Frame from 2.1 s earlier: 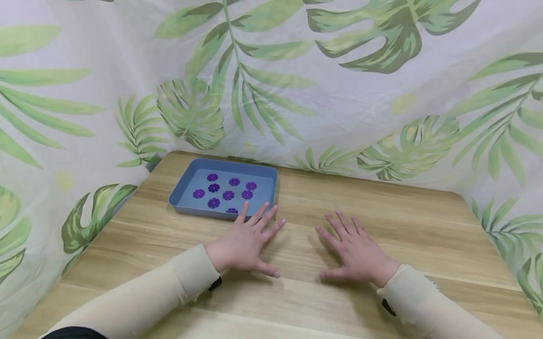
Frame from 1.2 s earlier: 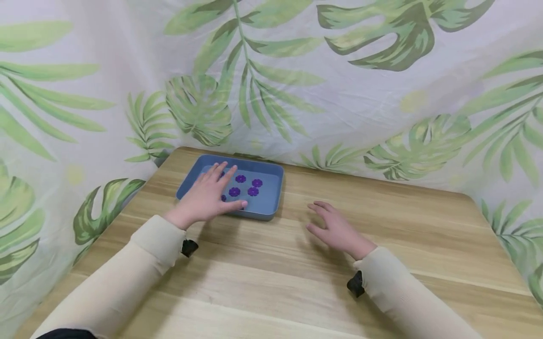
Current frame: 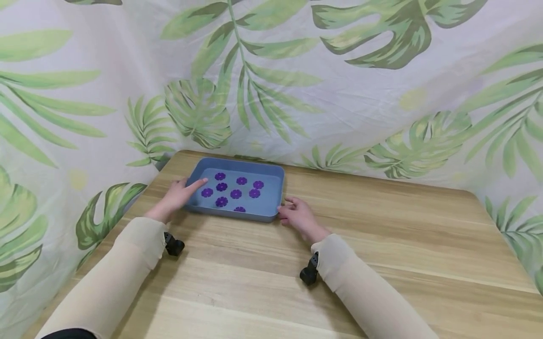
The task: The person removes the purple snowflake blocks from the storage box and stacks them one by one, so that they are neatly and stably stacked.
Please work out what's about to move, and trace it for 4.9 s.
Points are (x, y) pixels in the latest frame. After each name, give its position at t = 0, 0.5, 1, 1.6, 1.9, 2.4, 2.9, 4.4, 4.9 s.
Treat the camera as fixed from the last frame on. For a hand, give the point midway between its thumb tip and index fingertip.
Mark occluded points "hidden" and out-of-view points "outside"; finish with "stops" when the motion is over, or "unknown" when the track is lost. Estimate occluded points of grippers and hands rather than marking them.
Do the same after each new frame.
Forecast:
blue plastic storage tray: (234, 189) (247, 201) (268, 210) (278, 218) (281, 221) stops
dark purple snowflake block: (240, 210) (240, 210) (240, 210) (240, 210) (240, 210) (240, 210) (240, 210) (286, 247) (288, 248)
left hand: (188, 177) (200, 192) (219, 205) (226, 214) (229, 218) stops
right hand: (271, 202) (285, 212) (309, 222) (319, 231) (322, 233) (322, 234) (321, 235) (274, 249) (280, 248)

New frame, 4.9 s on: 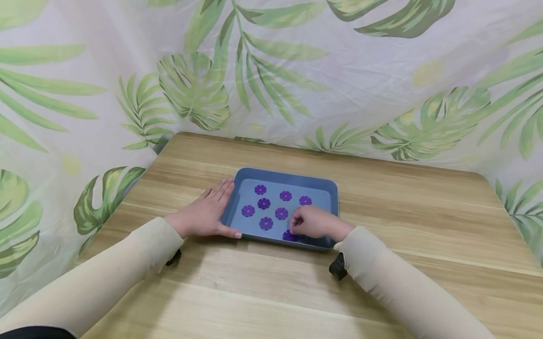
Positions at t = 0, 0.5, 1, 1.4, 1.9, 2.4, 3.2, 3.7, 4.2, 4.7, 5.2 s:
dark purple snowflake block: (289, 235) (290, 217) (327, 199) (358, 201) (378, 212) stops
right hand: (282, 231) (286, 213) (320, 200) (349, 203) (370, 211) (371, 212) (374, 212) (335, 197) (305, 190) (299, 199) (296, 201)

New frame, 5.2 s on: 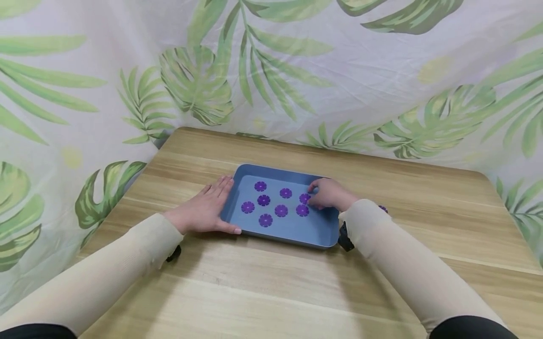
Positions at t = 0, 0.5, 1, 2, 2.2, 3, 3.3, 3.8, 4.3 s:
purple snowflake block: (305, 199) (306, 200) (308, 187) (322, 188) (328, 188) (359, 190) (368, 190) (381, 200) (384, 208)
right hand: (298, 198) (301, 198) (302, 186) (317, 188) (322, 188) (352, 190) (359, 192) (372, 201) (377, 208)

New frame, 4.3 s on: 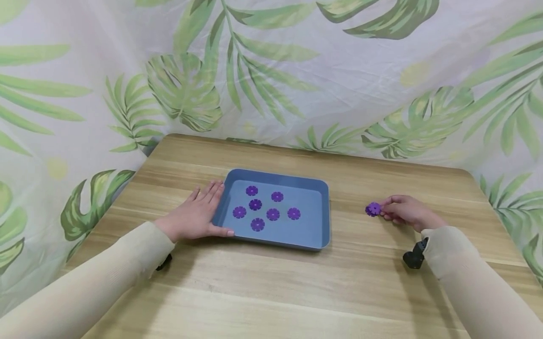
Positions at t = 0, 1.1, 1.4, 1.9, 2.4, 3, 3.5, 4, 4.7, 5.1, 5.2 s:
right hand: (367, 208) (366, 209) (367, 209) (362, 209) (359, 212) (359, 201) (315, 191) (289, 203) (287, 212) stops

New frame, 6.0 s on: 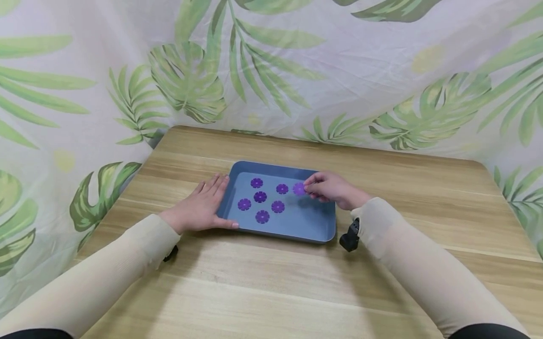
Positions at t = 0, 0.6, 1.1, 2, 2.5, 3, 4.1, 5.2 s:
purple snowflake block: (300, 189) (320, 186) (340, 182) (375, 188) (381, 198) (381, 201) stops
right hand: (294, 188) (314, 186) (333, 181) (368, 189) (373, 198) (375, 200) (374, 200) (368, 191)

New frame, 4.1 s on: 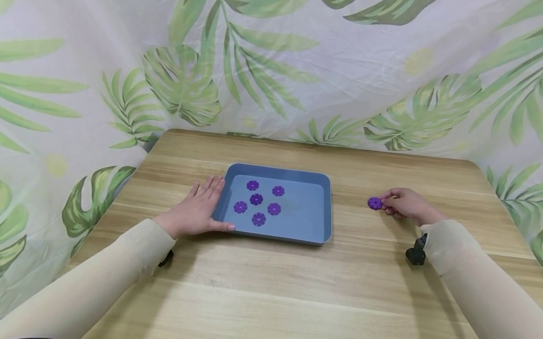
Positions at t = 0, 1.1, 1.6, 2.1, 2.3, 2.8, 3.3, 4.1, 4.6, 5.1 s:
right hand: (370, 201) (364, 192) (315, 174) (283, 177) (279, 182) (272, 188) (270, 190) stops

